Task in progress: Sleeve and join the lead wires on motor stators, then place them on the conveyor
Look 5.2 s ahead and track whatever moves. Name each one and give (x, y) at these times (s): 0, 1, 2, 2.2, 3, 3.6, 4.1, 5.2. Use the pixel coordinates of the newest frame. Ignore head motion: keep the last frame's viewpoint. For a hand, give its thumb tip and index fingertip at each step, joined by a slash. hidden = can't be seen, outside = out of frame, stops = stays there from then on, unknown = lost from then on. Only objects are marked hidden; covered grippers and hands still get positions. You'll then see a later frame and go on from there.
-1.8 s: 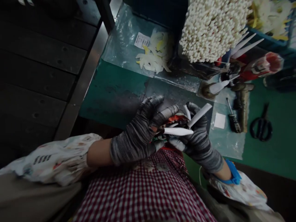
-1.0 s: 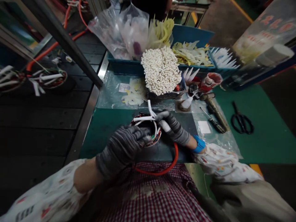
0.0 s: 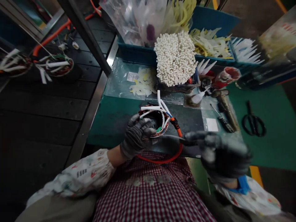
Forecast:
motor stator with white sleeves and orange cable: (154, 121) (151, 122) (154, 121) (152, 121) (150, 120) stops
thin white cable tie: (176, 101) (156, 130) (162, 139) (163, 135) (167, 117) (165, 111) (166, 110) (168, 110)
thin white cable tie: hidden hidden hidden hidden hidden (191, 136) hidden (150, 134)
left hand: (157, 135)/(154, 133) (160, 136)/(156, 133) (152, 134)/(154, 133) (145, 132)/(153, 131) (148, 132)/(145, 131) (152, 133)/(148, 131) (152, 134)/(148, 132) (149, 136)/(149, 132)

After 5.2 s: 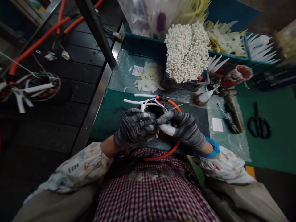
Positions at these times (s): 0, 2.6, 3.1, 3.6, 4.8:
motor stator with white sleeves and orange cable: (154, 117) (159, 138) (170, 135) (170, 135) (180, 124)
small white glue bottle with nozzle: (206, 96) (175, 155) (179, 150) (180, 150) (195, 134)
thin white cable tie: (176, 107) (181, 145) hidden hidden hidden
thin white cable tie: (157, 131) (170, 165) (178, 162) (179, 162) (188, 154)
left hand: (154, 133)/(154, 129) (151, 151)/(160, 128) (164, 144)/(177, 124) (165, 145)/(177, 125) (194, 116)/(184, 114)
right hand: (157, 127)/(158, 125) (171, 153)/(171, 155) (173, 149)/(167, 143) (175, 149)/(168, 146) (188, 132)/(192, 128)

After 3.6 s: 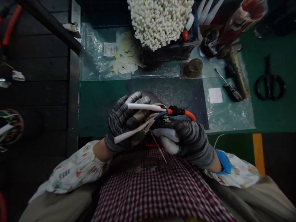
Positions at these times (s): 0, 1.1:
motor stator with white sleeves and orange cable: (149, 121) (164, 105)
small white glue bottle with nozzle: (167, 134) (184, 113)
thin white cable tie: (160, 149) (176, 136)
left hand: (145, 133)/(155, 108) (176, 92)/(170, 92)
right hand: (162, 134)/(154, 132) (176, 113)/(180, 107)

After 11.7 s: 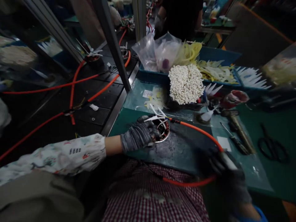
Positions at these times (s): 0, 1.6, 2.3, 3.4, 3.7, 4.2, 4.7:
motor stator with white sleeves and orange cable: (158, 129) (150, 132) (157, 132) (149, 129) stops
curved green circuit board: hidden hidden (176, 147) (169, 127) (169, 125) (161, 130) (154, 135)
right hand: (216, 156)/(212, 153) (150, 147)/(147, 138) (205, 145)/(205, 134) (178, 123)/(168, 125) (170, 125)/(165, 127) unknown

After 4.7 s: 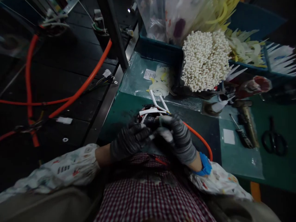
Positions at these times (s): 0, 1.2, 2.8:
motor stator with white sleeves and orange cable: (153, 123) (154, 132) (172, 132)
right hand: (158, 127)/(153, 122) (158, 150)/(149, 145) (171, 139)/(166, 128)

